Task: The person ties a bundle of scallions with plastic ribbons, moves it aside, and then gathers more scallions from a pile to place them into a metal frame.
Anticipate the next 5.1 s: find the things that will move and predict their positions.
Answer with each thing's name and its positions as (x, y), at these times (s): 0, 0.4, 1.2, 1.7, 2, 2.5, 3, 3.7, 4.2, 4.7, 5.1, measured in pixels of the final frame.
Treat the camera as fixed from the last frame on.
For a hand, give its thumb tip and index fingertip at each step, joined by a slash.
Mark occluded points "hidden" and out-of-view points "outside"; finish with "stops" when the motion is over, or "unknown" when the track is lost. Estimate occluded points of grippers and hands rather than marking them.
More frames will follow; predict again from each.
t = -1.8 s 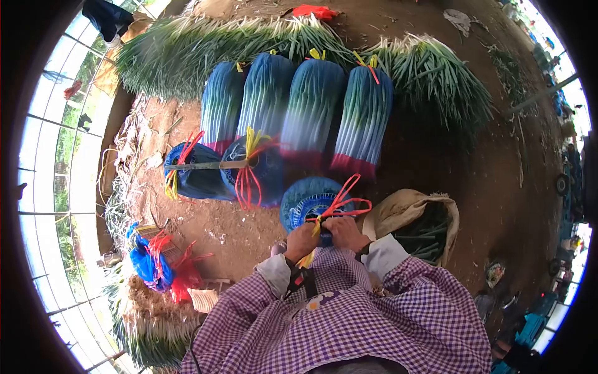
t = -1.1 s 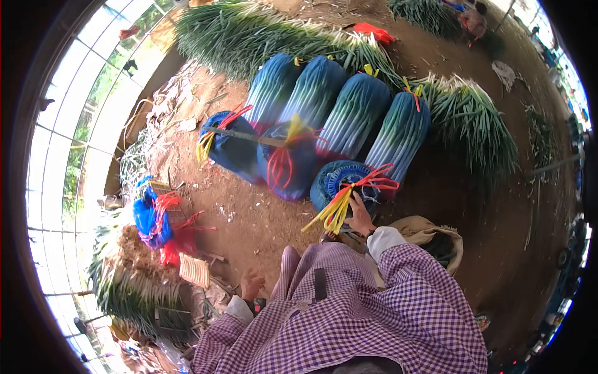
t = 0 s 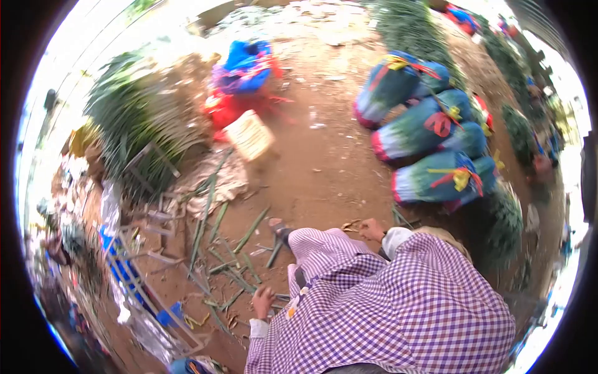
metal bundling frame: (157, 234) (157, 234) (157, 234) (157, 234) (157, 234) (153, 233) (144, 234) (177, 209) (180, 207) (183, 211) (183, 211)
left hand: (268, 290)/(266, 287) (213, 314)/(213, 312) (146, 274)/(148, 273) (139, 240)/(142, 241) (148, 226)/(152, 231) (156, 216)/(159, 216) (142, 225)/(144, 226) (178, 178)/(180, 176) (170, 187)/(174, 188) (165, 183)/(166, 187) (171, 172)/(169, 175)
right hand: (360, 234)/(360, 231) (252, 212)/(252, 208) (178, 209)/(181, 204) (175, 190)/(178, 186) (169, 193)/(175, 190) (161, 182)/(169, 178) (170, 145)/(174, 144) (189, 122)/(191, 123) (200, 155)/(201, 155) (211, 143)/(213, 144) (205, 127)/(206, 128)

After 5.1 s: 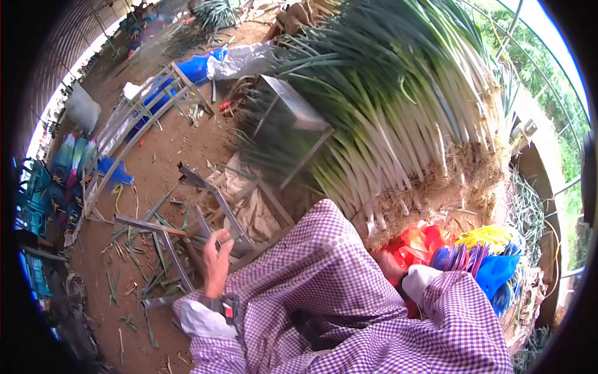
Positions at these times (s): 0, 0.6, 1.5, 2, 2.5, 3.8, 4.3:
metal end plate with two prongs: (294, 108) (294, 108) (283, 99) (290, 79) (325, 122) (310, 140) (278, 163)
left hand: (230, 243)/(225, 233) (232, 248)/(224, 241) (232, 236)/(230, 233) (232, 238)/(231, 235) (232, 235)/(231, 233) (233, 235)/(232, 232) (233, 230)/(232, 225)
right hand: (368, 260)/(367, 260) (423, 84)/(422, 88) (284, 103)/(288, 100) (293, 73)/(292, 73) (333, 117)/(333, 104) (317, 137)/(317, 128) (288, 177)/(285, 160)

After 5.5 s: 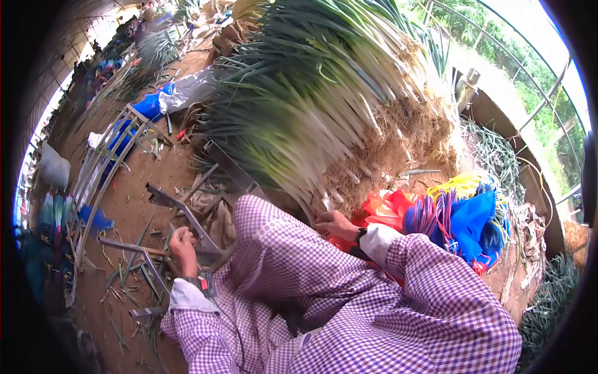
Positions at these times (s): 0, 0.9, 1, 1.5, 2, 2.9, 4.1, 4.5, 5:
bunch of scallions: hidden hidden hidden hidden hidden (367, 16) (381, 78) (365, 134) (336, 148)
left hand: (186, 231)/(186, 227) (182, 223)/(183, 221) (182, 221)/(182, 220) (199, 204)/(189, 195) (354, 159)/(355, 154) (345, 167)/(346, 165) (372, 144)/(378, 150) (383, 177)/(381, 182) (365, 184)/(366, 184)
right hand: (317, 226)/(318, 227) (344, 248)/(344, 247) (348, 245)/(348, 244) (379, 168)/(376, 167) (403, 65)/(403, 64) (396, 48)/(399, 45) (400, 181)/(401, 173) (394, 240)/(395, 228) (390, 237)/(388, 225)

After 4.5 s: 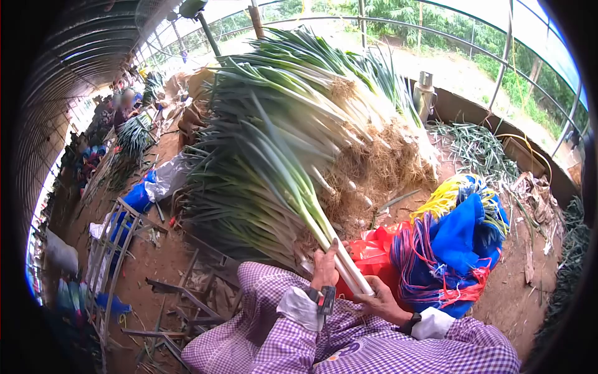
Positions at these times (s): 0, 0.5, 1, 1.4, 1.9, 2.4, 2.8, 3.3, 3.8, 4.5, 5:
bunch of scallions: (308, 206) (285, 227) (281, 227) (281, 227) (280, 229) (282, 228) (281, 232) (282, 236) (281, 234) (283, 243) (298, 252)
left hand: (335, 240)/(338, 241) (318, 252)/(323, 249) (316, 250)/(314, 247) (317, 250)/(314, 247) (316, 250)/(314, 247) (315, 258)/(316, 254) (313, 258)/(314, 251) (316, 259)/(314, 252) (314, 258)/(314, 252) (313, 260)/(316, 254) (317, 267)/(316, 258)
right hand: (357, 294)/(361, 281) (352, 293)/(350, 281) (344, 296)/(340, 281) (331, 130)/(333, 115) (322, 128)/(331, 133) (353, 286)/(356, 286) (360, 303)/(363, 299) (360, 167)/(357, 158) (355, 153)/(356, 143) (347, 260)/(354, 261) (361, 295)/(362, 295)

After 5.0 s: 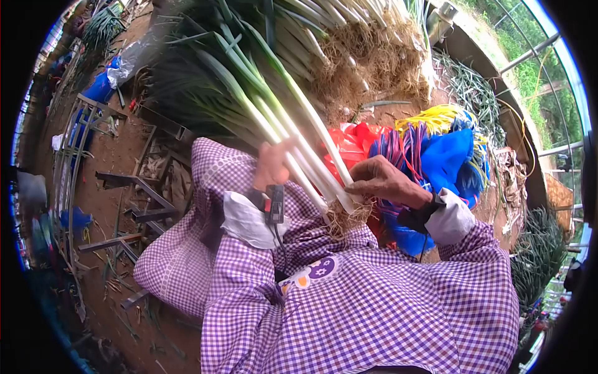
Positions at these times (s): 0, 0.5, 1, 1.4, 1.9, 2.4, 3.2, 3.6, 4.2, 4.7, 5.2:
bunch of scallions: (276, 122) (278, 118) (273, 110) (280, 124) (276, 121) (270, 118) (282, 139) (283, 140) (287, 137) stops
left hand: (294, 147)/(294, 136) (304, 146)/(301, 134) (302, 150)/(299, 139) (304, 141)/(303, 136) (301, 144)/(301, 139) (301, 142)/(302, 137) (287, 133)/(290, 132) (283, 129)/(284, 132) (289, 127)/(297, 129) (290, 132)/(290, 129) (288, 135)/(288, 132)
right hand: (353, 190)/(352, 191) (341, 202)/(350, 203) (316, 188)/(315, 181) (323, 184)/(321, 176) (321, 187)/(316, 177) (309, 197)/(307, 185) (343, 234)/(338, 220) (346, 219)/(339, 215) (344, 234)/(339, 222) (342, 223)/(336, 212) (337, 226)/(331, 211)

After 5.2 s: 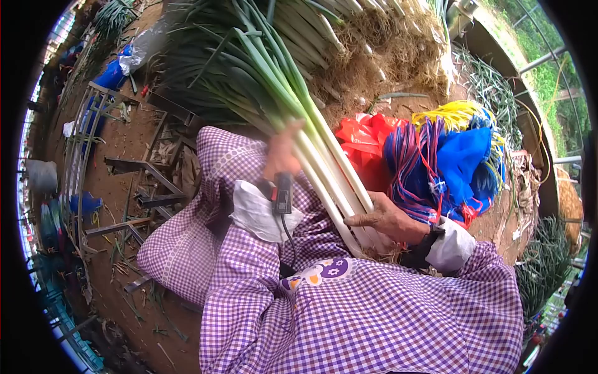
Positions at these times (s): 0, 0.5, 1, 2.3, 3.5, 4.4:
bunch of scallions: (299, 124) (274, 113) (82, 162) (154, 211) (161, 201) (165, 194)
left hand: (300, 123)/(301, 120) (288, 118)/(287, 105) (69, 167)/(77, 139) (154, 217)/(146, 213) (159, 210)/(152, 207) (160, 210)/(152, 206)
right hand: (347, 222)/(342, 205) (345, 237)/(336, 216) (228, 192)/(212, 140) (190, 149)/(186, 149) (182, 149)/(178, 148) (175, 157)/(170, 153)

